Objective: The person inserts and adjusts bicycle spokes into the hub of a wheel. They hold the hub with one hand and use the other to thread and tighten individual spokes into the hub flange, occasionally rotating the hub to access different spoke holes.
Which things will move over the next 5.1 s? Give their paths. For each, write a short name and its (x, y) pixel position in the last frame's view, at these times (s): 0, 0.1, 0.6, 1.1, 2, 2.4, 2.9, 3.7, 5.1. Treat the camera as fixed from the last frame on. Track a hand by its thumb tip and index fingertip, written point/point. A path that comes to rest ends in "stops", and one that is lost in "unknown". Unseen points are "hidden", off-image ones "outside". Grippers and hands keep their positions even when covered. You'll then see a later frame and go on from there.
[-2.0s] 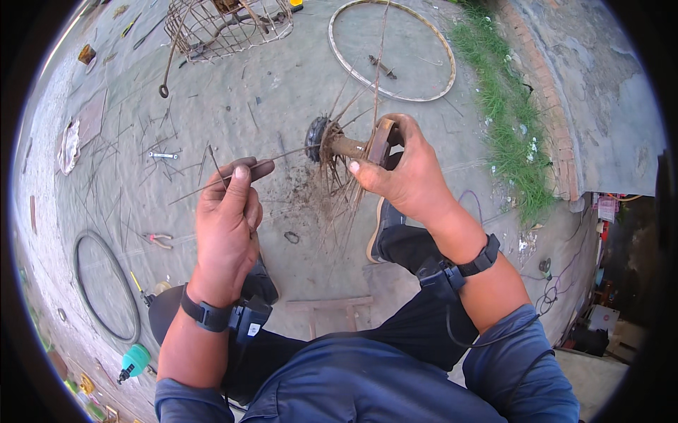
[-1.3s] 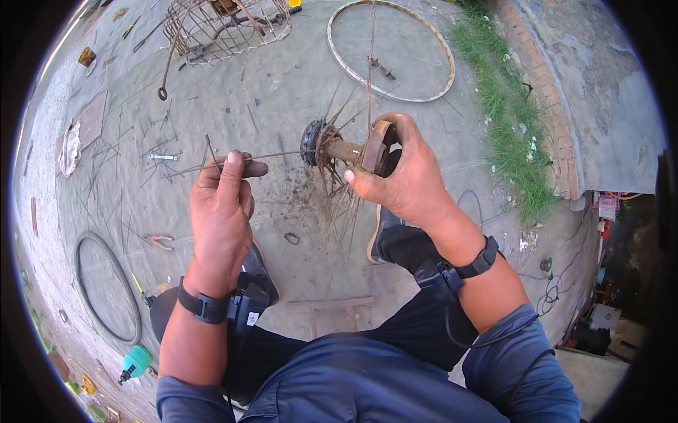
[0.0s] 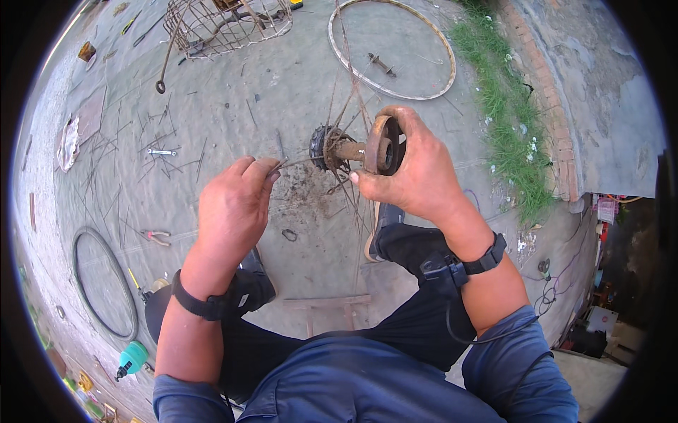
rusty bicycle hub with spokes: (356, 149) (356, 149) (356, 159) (360, 167) (357, 157) (360, 166) (363, 151) (360, 142) (363, 160)
thin metal spoke: (274, 169) (276, 171) (283, 179) (288, 187) (286, 188) (287, 185) (301, 195) (300, 182) (297, 188)
left hand: (268, 177)/(271, 164) (272, 180)/(275, 170) (273, 187)/(274, 182) (280, 194)/(279, 189) (282, 196)/(283, 188) (272, 192)/(282, 184) (301, 205)/(306, 203) (300, 189)/(303, 183) (289, 194)/(297, 186)
right hand: (359, 177)/(383, 119) (360, 178)/(381, 118) (364, 185)/(376, 121) (367, 185)/(376, 132) (358, 178)/(373, 128) (366, 187)/(371, 134) (366, 179)/(380, 115) (355, 175)/(383, 108) (367, 167)/(377, 129)

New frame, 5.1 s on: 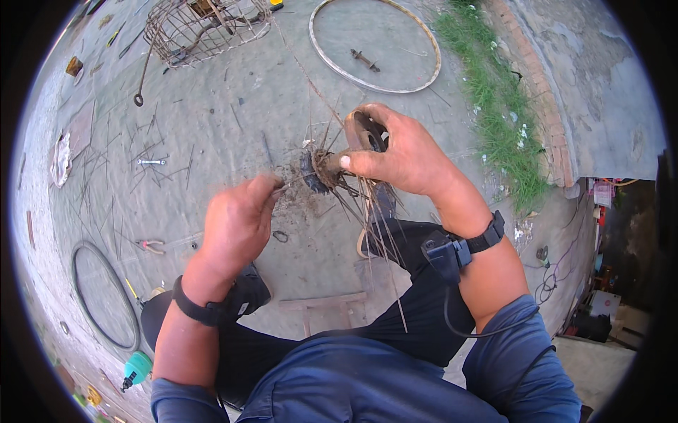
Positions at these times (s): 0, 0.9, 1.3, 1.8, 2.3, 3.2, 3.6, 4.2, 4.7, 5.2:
rusty bicycle hub with spokes: (341, 157) (342, 151) (345, 142) (339, 141) (341, 140) (343, 129) (337, 133) (346, 132) (346, 133) (344, 140)
thin metal spoke: (279, 189) (287, 189) (274, 181) (269, 188) (264, 185) (285, 186) (293, 194) (284, 181) (276, 183) (280, 187)
left hand: (270, 196)/(278, 187) (284, 198)/(282, 194) (268, 189)/(268, 181) (269, 195)/(265, 194) (261, 192)/(257, 187) (291, 201)/(295, 199) (296, 205)/(304, 196) (273, 195)/(279, 179) (271, 196)/(279, 185) (271, 198)/(273, 188)
right hand: (343, 164)/(355, 125) (333, 163)/(353, 123) (340, 145)/(366, 109) (330, 146)/(356, 110) (330, 166)/(351, 99) (331, 136)/(363, 102) (331, 139)/(354, 106) (338, 150)/(364, 102) (339, 154)/(364, 101) (336, 176)/(357, 101)

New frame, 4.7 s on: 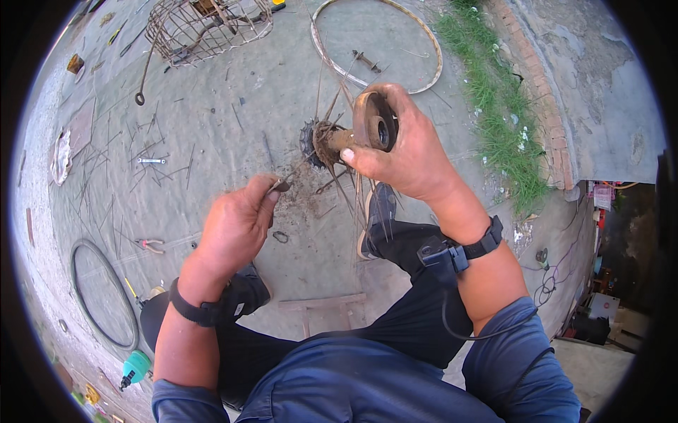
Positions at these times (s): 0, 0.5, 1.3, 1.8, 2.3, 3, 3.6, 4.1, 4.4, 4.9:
rusty bicycle hub with spokes: (347, 134) (346, 142) (350, 135) (351, 146) (357, 146) (356, 150) (351, 157) (349, 156) stops
thin metal spoke: (276, 184) (281, 188) (264, 181) (262, 182) (268, 188) (275, 205) (271, 201) (268, 201) (262, 202) (268, 209)
left hand: (272, 197)/(279, 186) (272, 199)/(274, 189) (252, 192)/(258, 181) (250, 187)/(255, 181) (261, 192)/(263, 188) (272, 213)/(275, 219) (260, 207)/(264, 202) (248, 209)/(255, 204) (250, 209)/(252, 204) (258, 215)/(260, 213)
right hand: (341, 156)/(366, 103) (337, 177)/(359, 103) (341, 163)/(367, 98) (345, 161)/(362, 114) (353, 150)/(367, 116) (348, 157)/(363, 118) (340, 171)/(356, 125) (338, 181)/(354, 119) (336, 177)/(352, 118) (332, 174)/(353, 119)

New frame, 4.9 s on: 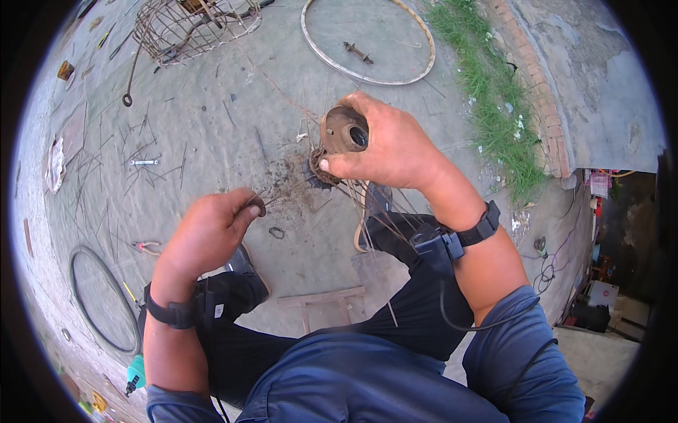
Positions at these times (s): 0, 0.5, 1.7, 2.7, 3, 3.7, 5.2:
rusty bicycle hub with spokes: (338, 145) (337, 137) (339, 124) (347, 139) (344, 130) (343, 126) (339, 120)
thin metal spoke: (262, 205) (253, 190) (272, 189) (264, 185) (263, 188) (264, 185) (266, 183)
left hand: (252, 211)/(254, 210) (248, 199)/(245, 196) (278, 203)/(286, 186) (256, 197)/(273, 181) (261, 198)/(277, 181) (260, 194)/(273, 178) (264, 193)/(264, 192)
right hand: (326, 167)/(345, 110) (323, 151)/(346, 103) (328, 143)/(354, 90) (340, 149)/(347, 102) (335, 156)/(351, 91) (331, 144)/(353, 96) (326, 142)/(356, 87)

